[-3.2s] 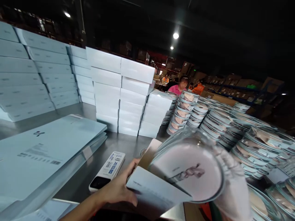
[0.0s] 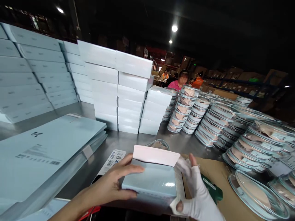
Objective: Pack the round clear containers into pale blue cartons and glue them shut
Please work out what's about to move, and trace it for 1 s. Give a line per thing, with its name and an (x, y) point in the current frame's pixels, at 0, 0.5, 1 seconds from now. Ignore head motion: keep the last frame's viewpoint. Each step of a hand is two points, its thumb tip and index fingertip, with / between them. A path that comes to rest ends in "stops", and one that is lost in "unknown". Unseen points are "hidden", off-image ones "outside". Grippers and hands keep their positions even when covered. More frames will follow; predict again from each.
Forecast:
pale blue carton: (151, 182) (150, 182) (180, 159)
left hand: (135, 196)/(142, 171) (137, 194)/(146, 188) (131, 163)/(133, 142)
right hand: (182, 200)/(191, 157) (166, 200)/(159, 187) (184, 170)/(185, 157)

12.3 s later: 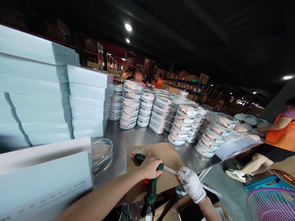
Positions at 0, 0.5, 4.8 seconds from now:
green hot glue gun: (151, 167) (150, 167) (122, 166)
pale blue carton: (46, 184) (46, 184) (87, 178)
long translucent glue stick: (191, 181) (192, 179) (158, 165)
left hand: (162, 172)/(162, 166) (161, 171)/(162, 165) (53, 196)/(62, 168)
right hand: (179, 173)/(179, 177) (178, 173)/(176, 172) (113, 191)/(113, 188)

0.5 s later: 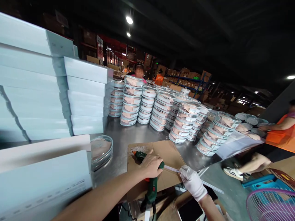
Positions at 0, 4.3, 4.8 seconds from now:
green hot glue gun: (151, 166) (123, 165) (137, 161)
pale blue carton: (46, 181) (87, 176) (76, 186)
long translucent glue stick: (193, 179) (160, 165) (160, 165)
left hand: (163, 170)/(163, 164) (51, 195)/(61, 167) outside/(44, 181)
right hand: (179, 171)/(177, 171) (114, 191)/(114, 187) (147, 158)/(149, 169)

